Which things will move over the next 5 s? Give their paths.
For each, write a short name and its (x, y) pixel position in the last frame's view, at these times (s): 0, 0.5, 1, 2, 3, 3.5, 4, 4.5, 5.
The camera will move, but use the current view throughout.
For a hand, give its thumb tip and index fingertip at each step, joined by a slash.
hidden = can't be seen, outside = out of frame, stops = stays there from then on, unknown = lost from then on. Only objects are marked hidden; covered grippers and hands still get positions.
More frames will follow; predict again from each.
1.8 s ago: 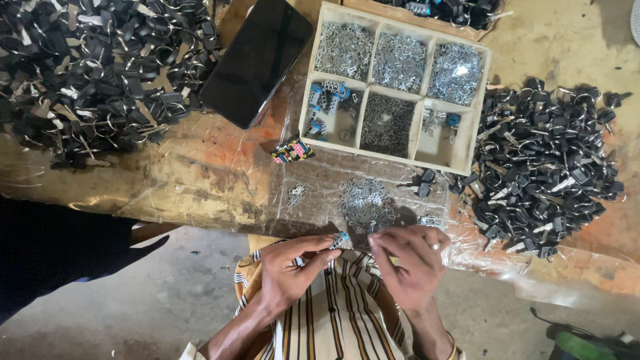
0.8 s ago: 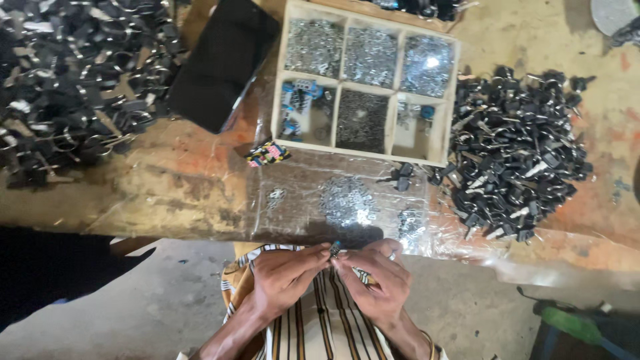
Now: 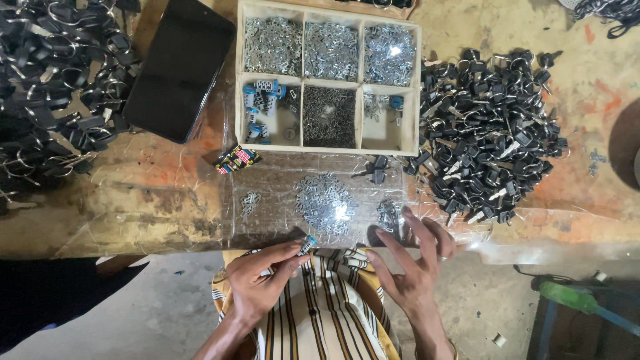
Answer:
silver lock cylinder with blue cap: (307, 245) (307, 242) (296, 247) (279, 241) (292, 241) (285, 242) (272, 244) (291, 282) hidden
left hand: (299, 259)/(294, 245) (299, 256)/(295, 243) (294, 260)/(285, 250) (274, 255)/(268, 244) (285, 257)/(281, 244) (277, 254)/(273, 243) (264, 259)/(263, 249) (279, 286)/(280, 277) (288, 264)/(299, 255)
right hand: (365, 253)/(378, 231) (362, 254)/(364, 249) (308, 264)/(303, 258) (340, 268)/(353, 261) (352, 254)/(354, 250) (317, 255)/(313, 249) (280, 260)/(284, 250) (309, 253)/(316, 234) unknown

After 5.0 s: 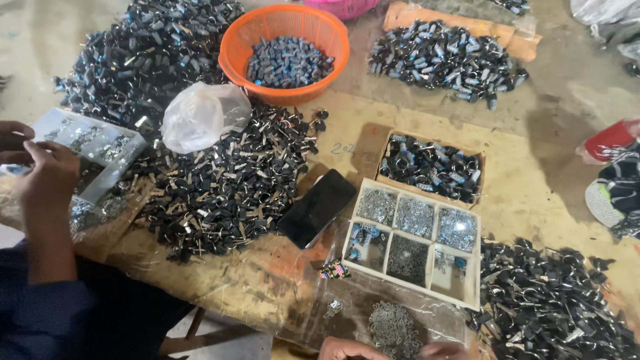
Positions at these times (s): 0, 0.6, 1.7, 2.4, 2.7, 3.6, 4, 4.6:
left hand: (375, 358)/(382, 356) (0, 125)/(30, 122) outside outside outside (327, 266)/(328, 260) (349, 236)/(349, 233) (391, 263)/(410, 258)
right hand: (189, 186)/(202, 172) outside outside/(375, 351) outside (415, 343)/(397, 332) (447, 314)/(454, 297) (454, 318)/(461, 294) (465, 305)/(465, 298)

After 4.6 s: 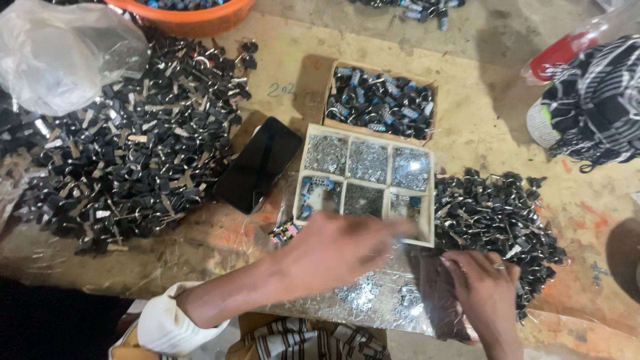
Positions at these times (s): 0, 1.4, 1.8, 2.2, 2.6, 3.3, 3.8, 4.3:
silver lock cylinder with blue cap: (406, 230) (354, 206) (347, 175) (349, 169) (347, 174) stops
left hand: (379, 249)/(403, 240) (351, 211)/(354, 198) (343, 183)/(346, 170) stops
right hand: (450, 264)/(449, 257) (371, 221)/(374, 213) (360, 185)/(361, 181) (365, 167)/(366, 159) (359, 178)/(356, 170) stops

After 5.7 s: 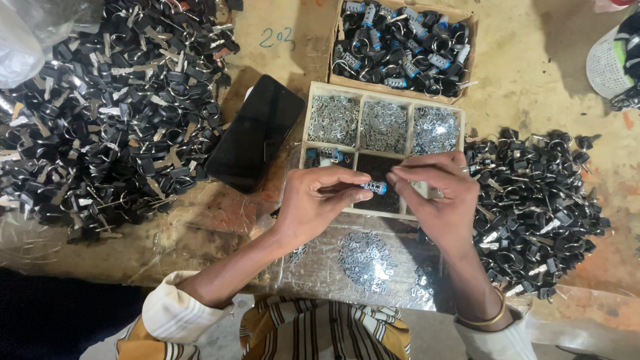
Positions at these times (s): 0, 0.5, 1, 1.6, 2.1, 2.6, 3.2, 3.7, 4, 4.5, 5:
silver lock cylinder with blue cap: (375, 187) (375, 191) (375, 188) (379, 191) (381, 186) (376, 182) (378, 182) (374, 188) (377, 205) (357, 312) (376, 349)
left hand: (362, 194)/(365, 179) (367, 198)/(367, 183) (367, 195)/(367, 183) (369, 199)/(370, 186) (369, 197)/(369, 186) (364, 194)/(362, 182) (367, 193)/(366, 182) (364, 198)/(363, 186) (366, 214)/(364, 203) (350, 317)/(349, 306) (369, 359)/(366, 344)
right hand: (394, 181)/(397, 171) (386, 191)/(377, 181) (386, 188)/(378, 178) (393, 192)/(389, 180) (394, 188)/(386, 174) (392, 177)/(395, 171) (388, 182)/(383, 175) (416, 199)/(414, 179) (424, 263)/(431, 253) (413, 343)/(424, 332) (417, 357)/(418, 350)

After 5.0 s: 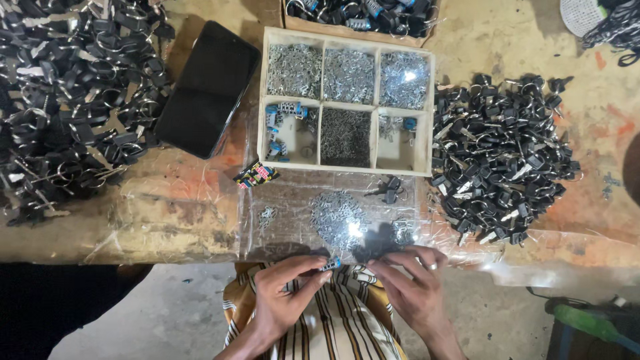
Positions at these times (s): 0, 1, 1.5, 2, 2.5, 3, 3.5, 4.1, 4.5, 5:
silver lock cylinder with blue cap: (330, 264) (331, 268) (326, 266) (323, 267) (321, 269) (277, 277) (237, 266) (262, 263) (247, 267) (270, 266)
left hand: (323, 275)/(320, 260) (324, 282)/(322, 269) (322, 278)/(316, 264) (320, 280)/(314, 265) (318, 282)/(315, 268) (271, 288)/(266, 276) (236, 281)/(226, 269) (259, 280)/(254, 263) (245, 282)/(238, 268) (265, 281)/(258, 267)
right hand: (373, 270)/(372, 261) (350, 275)/(352, 265) (360, 273)/(363, 262) (361, 278)/(362, 266) (334, 277)/(348, 261) (283, 273)/(273, 251) (268, 281)/(261, 254) (277, 270)/(276, 255) (261, 276)/(254, 259) (294, 265)/(295, 258)

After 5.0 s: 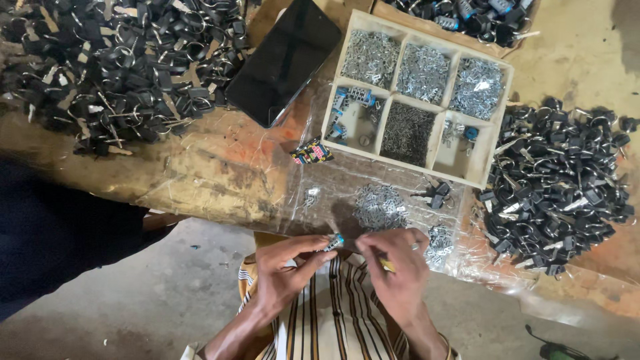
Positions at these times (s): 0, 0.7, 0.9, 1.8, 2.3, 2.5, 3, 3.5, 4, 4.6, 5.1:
silver lock cylinder with blue cap: (334, 242) (341, 244) (355, 267) (371, 257) (372, 257) (373, 256) (380, 259) (378, 254) (374, 252) (373, 253) (383, 276)
left hand: (326, 255)/(323, 240) (337, 258)/(335, 245) (350, 272)/(349, 261) (364, 267)/(362, 254) (363, 268)/(362, 254) (359, 267)/(363, 255) (372, 268)/(369, 257) (371, 265)/(367, 253) (361, 263)/(362, 251) (359, 266)/(361, 257) (368, 286)/(376, 280)
right hand: (358, 245)/(363, 238) (346, 255)/(356, 249) (371, 272)/(374, 259) (408, 278)/(412, 269) (382, 269)/(388, 257) (377, 269)/(387, 260) (429, 264)/(444, 252) (413, 281)/(415, 270) (377, 266)/(398, 253) (376, 270)/(390, 256) (373, 289)/(388, 274)

